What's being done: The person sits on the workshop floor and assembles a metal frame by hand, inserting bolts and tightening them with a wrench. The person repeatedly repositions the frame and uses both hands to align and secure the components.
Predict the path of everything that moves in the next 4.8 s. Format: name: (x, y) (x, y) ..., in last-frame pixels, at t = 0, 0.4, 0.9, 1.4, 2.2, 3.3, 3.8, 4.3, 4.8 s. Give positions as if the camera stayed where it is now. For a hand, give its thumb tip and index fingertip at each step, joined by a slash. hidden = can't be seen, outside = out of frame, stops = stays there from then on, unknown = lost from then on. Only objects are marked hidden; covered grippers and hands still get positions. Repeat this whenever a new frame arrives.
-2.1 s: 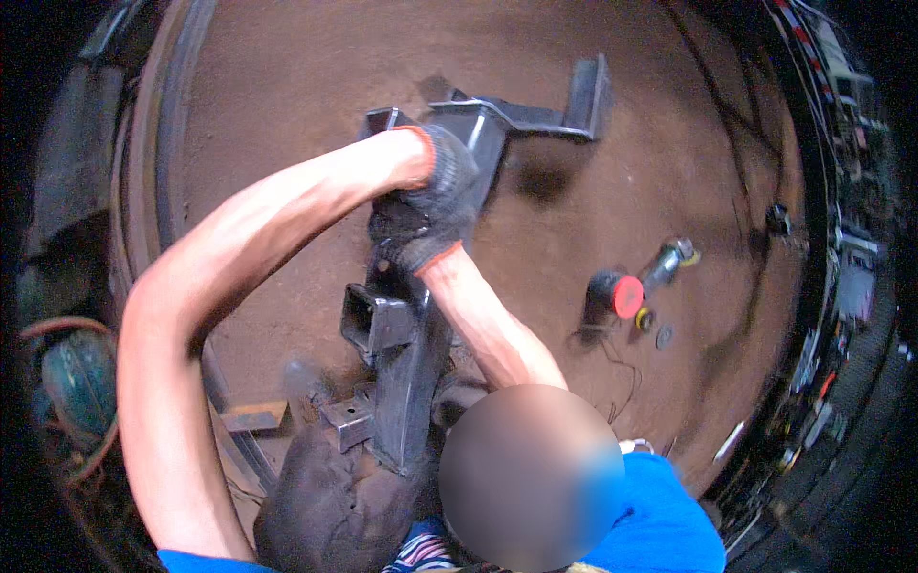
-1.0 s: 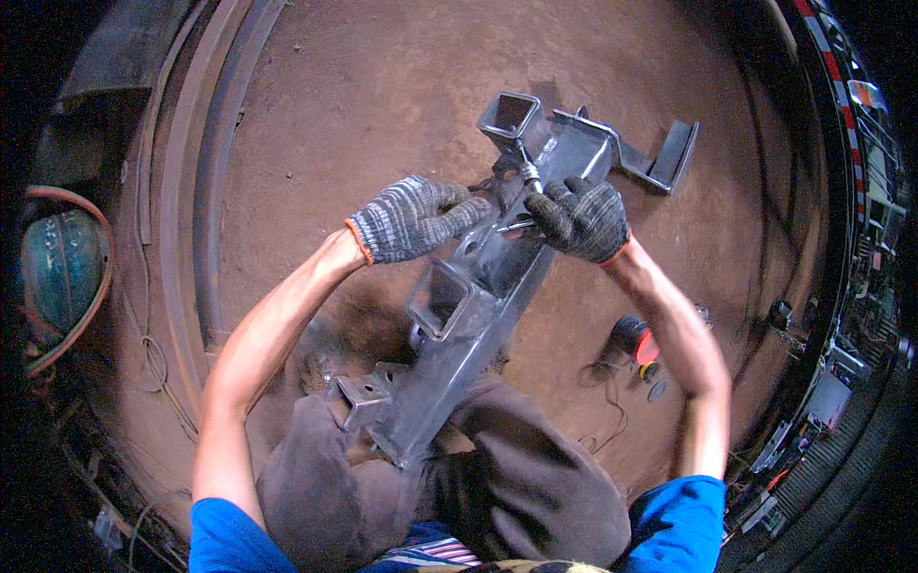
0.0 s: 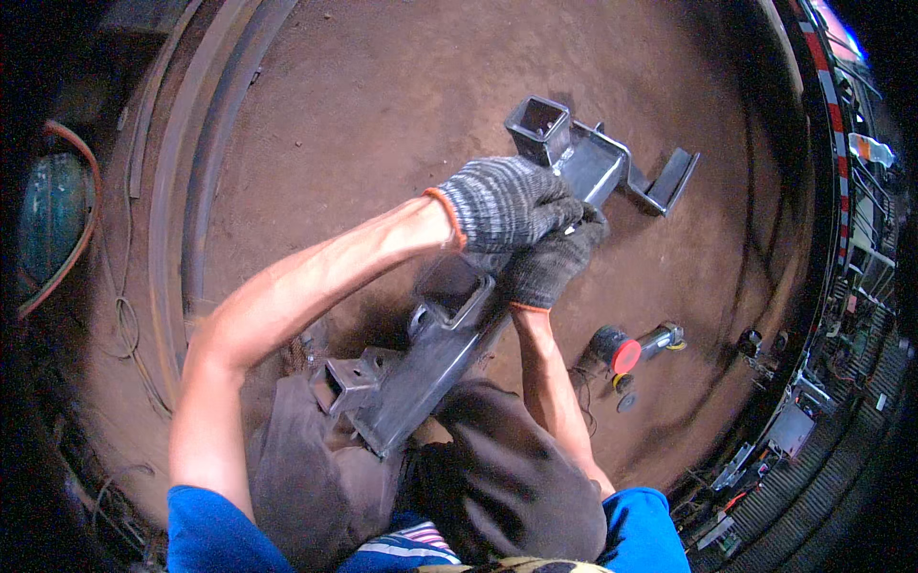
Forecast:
silver T-handle tap wrench: (565, 223) (567, 203) (560, 202) (555, 202) (556, 189) hidden hidden (557, 186) (559, 191)
left hand: (568, 218)/(563, 209) (507, 230)/(489, 216) (514, 230)/(506, 200) (541, 239)/(519, 205) (545, 213)/(539, 208) (477, 198)/(455, 189) (460, 206)/(435, 198) (460, 194)/(440, 188) (489, 202)/(474, 200)
right hand: (563, 207)/(573, 208) (563, 235)/(587, 203) (568, 217)/(543, 208) (554, 224)/(570, 200) (537, 218)/(564, 192) (540, 198)/(542, 194) (539, 217)/(529, 209) (537, 225)/(554, 206) (565, 202)/(564, 200)

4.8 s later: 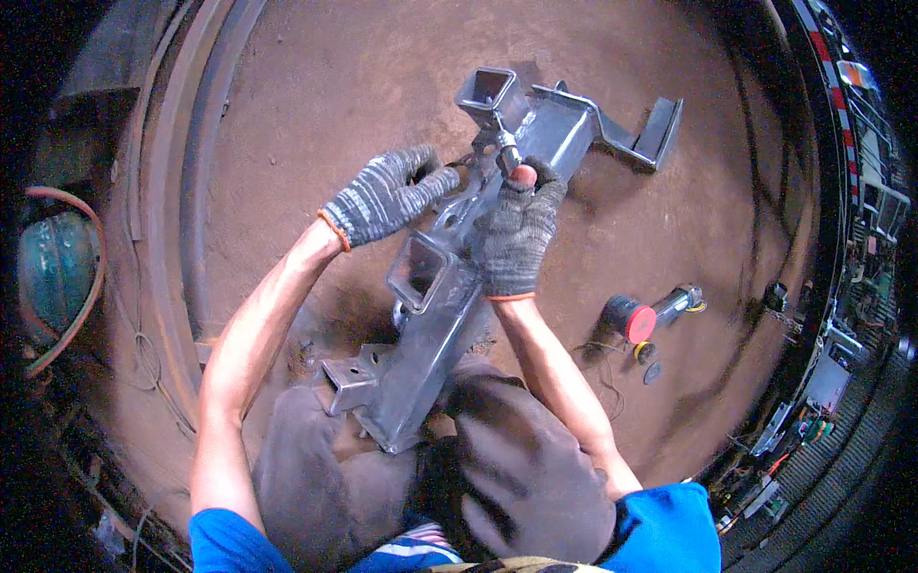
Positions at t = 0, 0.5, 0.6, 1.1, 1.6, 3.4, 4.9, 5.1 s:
silver T-handle tap wrench: (511, 156) (513, 160) (513, 160) (515, 164) (510, 164) (527, 162) (523, 177) (522, 159)
left hand: (443, 182)/(432, 183) (425, 181)/(406, 181) (430, 181)/(410, 183) (428, 172)/(405, 172) (419, 174)/(397, 172) (413, 169)/(393, 172) (405, 173)/(394, 175) (413, 174)/(395, 175)
right hand: (514, 165)/(522, 166) (536, 182)/(505, 177) (528, 178)/(504, 175) (489, 193)/(522, 168) (512, 223)/(499, 171) (567, 168)/(546, 198) (503, 207)/(550, 142) (507, 174)/(529, 140)

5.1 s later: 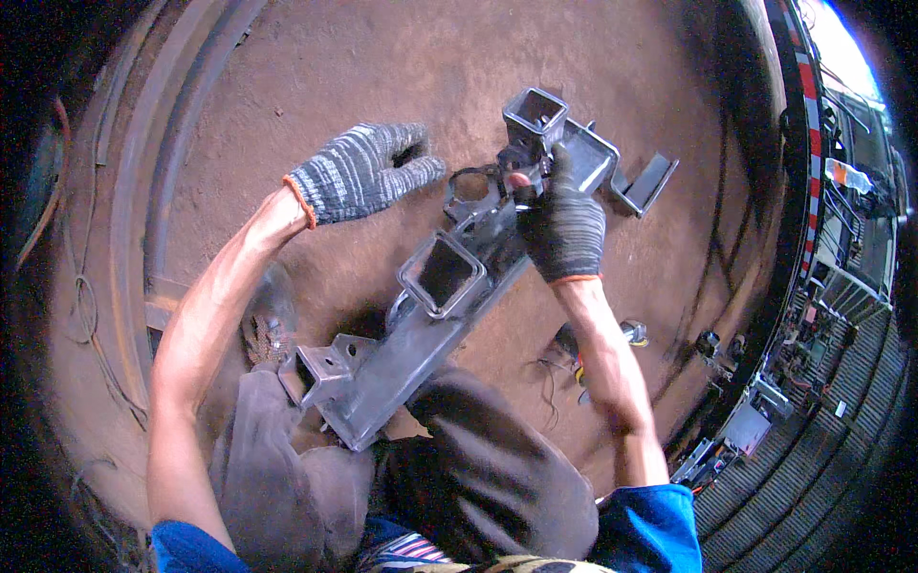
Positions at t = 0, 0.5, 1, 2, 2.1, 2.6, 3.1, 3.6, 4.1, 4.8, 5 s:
silver T-handle tap wrench: (548, 175) (562, 194) (562, 174) (560, 195) (559, 183) (567, 191) (560, 197) (559, 186) (551, 175) (557, 190) (561, 191)
right hand: (530, 187)/(559, 158) (555, 202)/(604, 178) (596, 181)/(586, 189) (587, 186)/(546, 171) (567, 192)/(555, 181) (594, 183)/(578, 167) (533, 229)/(571, 174) (558, 190)/(551, 202) (515, 194)/(558, 206) (593, 191)/(559, 224) (586, 189)/(545, 206)

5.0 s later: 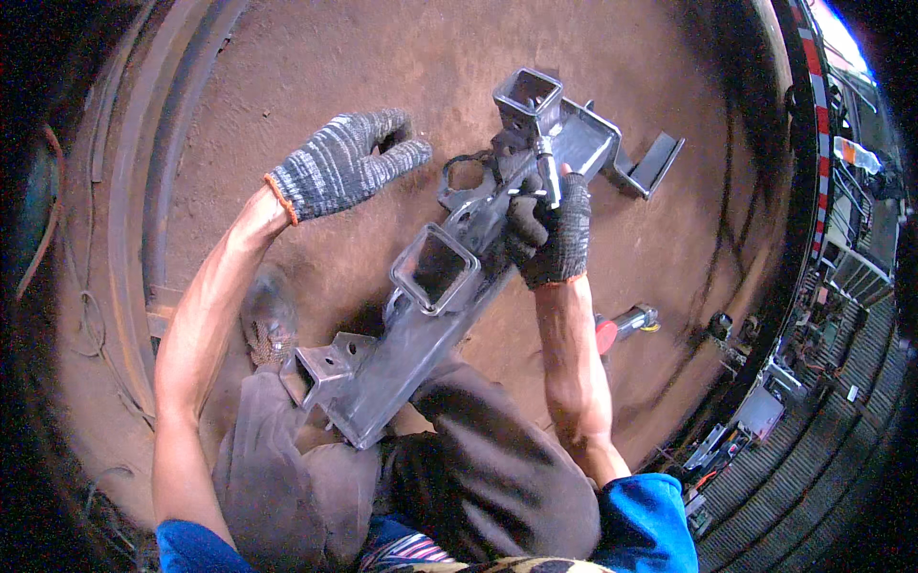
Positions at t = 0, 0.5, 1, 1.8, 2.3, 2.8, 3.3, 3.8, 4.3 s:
right hand: (573, 168)/(532, 189) (523, 211)/(574, 219) (554, 175)/(540, 191) (560, 187)/(543, 186) (529, 188)/(553, 186) (545, 170)/(520, 154) (581, 196)/(499, 203) (525, 211)/(550, 217) (546, 180)/(504, 175)

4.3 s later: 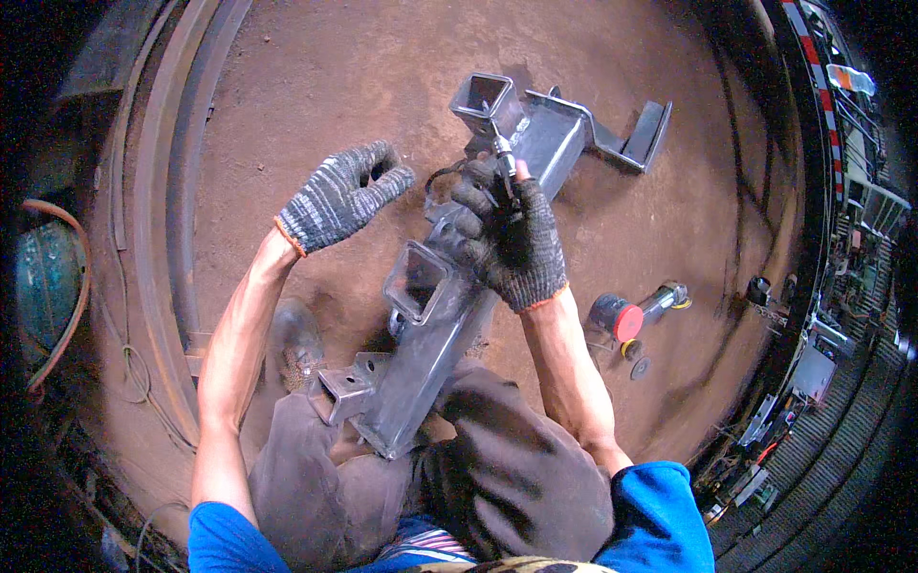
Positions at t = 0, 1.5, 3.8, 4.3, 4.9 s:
silver T-handle tap wrench: (508, 165) (493, 177) hidden (496, 172) (500, 181)
left hand: (403, 180)/(392, 177) (371, 168)/(358, 168) unknown
right hand: (516, 171)/(480, 176) (478, 202)/(478, 188) unknown

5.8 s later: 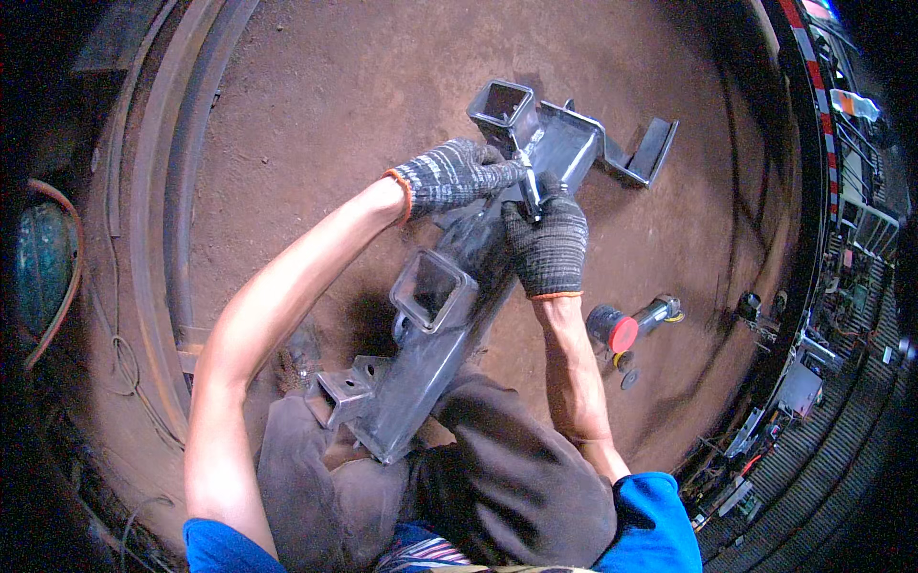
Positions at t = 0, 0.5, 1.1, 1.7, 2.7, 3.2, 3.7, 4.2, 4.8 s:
silver T-handle tap wrench: (528, 185) (532, 173) (538, 208) (528, 177) (529, 159) (524, 185) (522, 168) (525, 186) (532, 189)
left hand: (529, 173)/(500, 192) (532, 208)/(525, 199) (552, 193)/(517, 170) (507, 208)/(482, 207) (475, 157)/(452, 142) (454, 150)/(429, 142) (455, 145)/(429, 136) (457, 145)/(430, 141) (460, 139)/(431, 134)
right hand: (514, 213)/(529, 196) (532, 203)/(541, 231) (573, 202)/(529, 203) (527, 206)/(548, 203) (516, 206)/(540, 178) (543, 151)/(501, 156) (504, 163)/(515, 136) (517, 165)/(493, 161) (617, 166)/(605, 143)

